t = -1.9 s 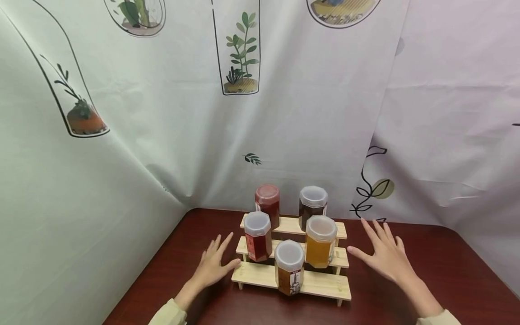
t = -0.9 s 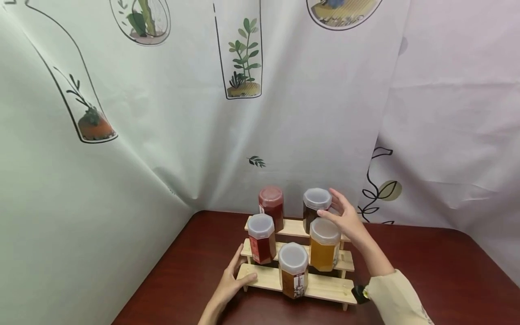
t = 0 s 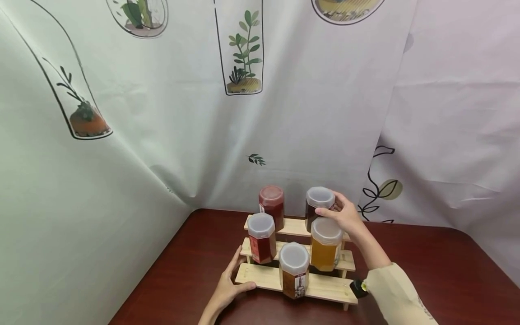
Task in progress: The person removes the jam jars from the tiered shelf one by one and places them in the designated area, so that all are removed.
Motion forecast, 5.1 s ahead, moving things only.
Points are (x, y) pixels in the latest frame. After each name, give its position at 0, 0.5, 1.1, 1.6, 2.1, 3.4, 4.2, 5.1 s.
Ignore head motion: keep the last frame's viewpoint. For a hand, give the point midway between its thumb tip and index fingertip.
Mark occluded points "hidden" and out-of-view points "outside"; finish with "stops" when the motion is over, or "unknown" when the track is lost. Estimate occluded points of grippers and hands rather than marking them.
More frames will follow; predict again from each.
dark jam jar with white lid: (318, 208) (318, 208) (332, 205) (364, 208) (373, 225) (373, 241) stops
right hand: (321, 200) (318, 204) (331, 202) (367, 200) (378, 218) (375, 233) (383, 213) (327, 176)

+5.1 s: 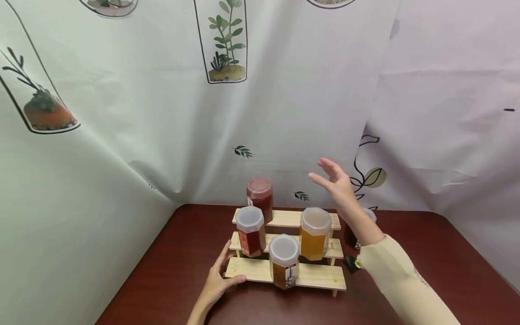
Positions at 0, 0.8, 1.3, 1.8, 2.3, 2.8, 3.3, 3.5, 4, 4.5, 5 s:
dark red jam jar with pink lid: (260, 198) (260, 198) (260, 198) (260, 198) (260, 198) (260, 198) (261, 199) (260, 198) (262, 198) (265, 173) (294, 166)
right hand: (315, 167) (264, 168) (255, 178) (252, 185) (250, 183) (250, 186) (250, 189) (250, 188) (251, 186) (258, 156) (288, 147)

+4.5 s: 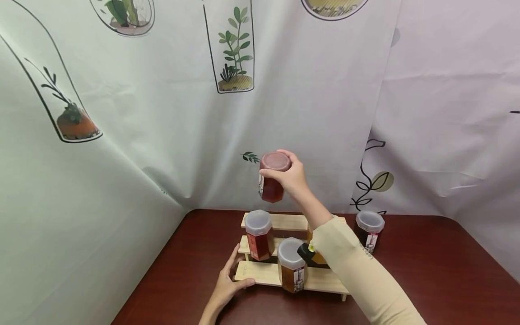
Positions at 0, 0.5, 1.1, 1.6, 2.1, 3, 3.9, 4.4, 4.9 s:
dark red jam jar with pink lid: (273, 177) (301, 170) (356, 175) (399, 185) (409, 212) (399, 233) stops
right hand: (266, 161) (295, 152) (354, 155) (399, 169) (409, 196) (401, 219) (407, 208) (387, 198) (352, 211)

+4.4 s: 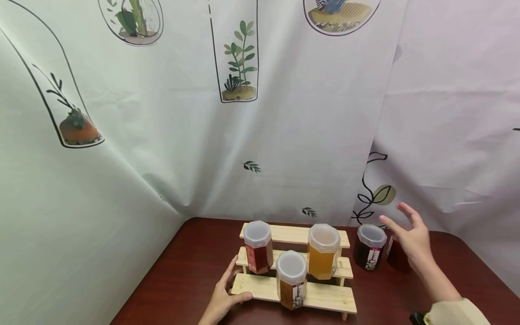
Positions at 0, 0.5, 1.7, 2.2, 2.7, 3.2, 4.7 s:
yellow jam jar with white lid: (323, 252) (323, 252) (323, 252) (323, 253) (325, 253) (341, 254) (378, 263)
right hand: (391, 212) (355, 225) (323, 242) (323, 242) (327, 241) (346, 240) (384, 252)

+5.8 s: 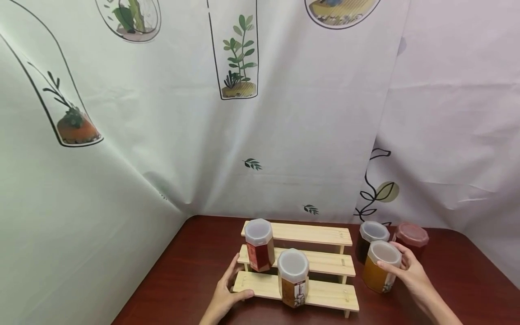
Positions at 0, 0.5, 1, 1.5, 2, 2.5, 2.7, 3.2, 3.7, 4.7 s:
red jam jar with white lid: (260, 246) (260, 246) (260, 246) (260, 246) (260, 246) (260, 246) (260, 245) (260, 245) (259, 246) (288, 221)
right hand: (386, 255) (393, 237) (352, 223) (289, 231) (264, 227) (254, 226) (252, 228) (251, 230) (249, 231) (285, 205)

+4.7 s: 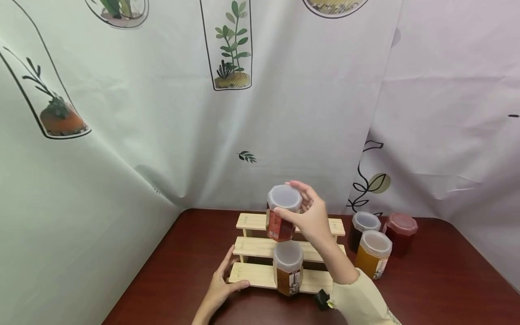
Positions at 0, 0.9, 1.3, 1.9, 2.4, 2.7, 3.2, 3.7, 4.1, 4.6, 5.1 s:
red jam jar with white lid: (283, 213) (382, 222) (412, 229) (425, 243) (419, 260) stops
right hand: (280, 197) (386, 202) (419, 210) (428, 227) (421, 240) (416, 242) (416, 241) (418, 240) (410, 228) (366, 216) (317, 233)

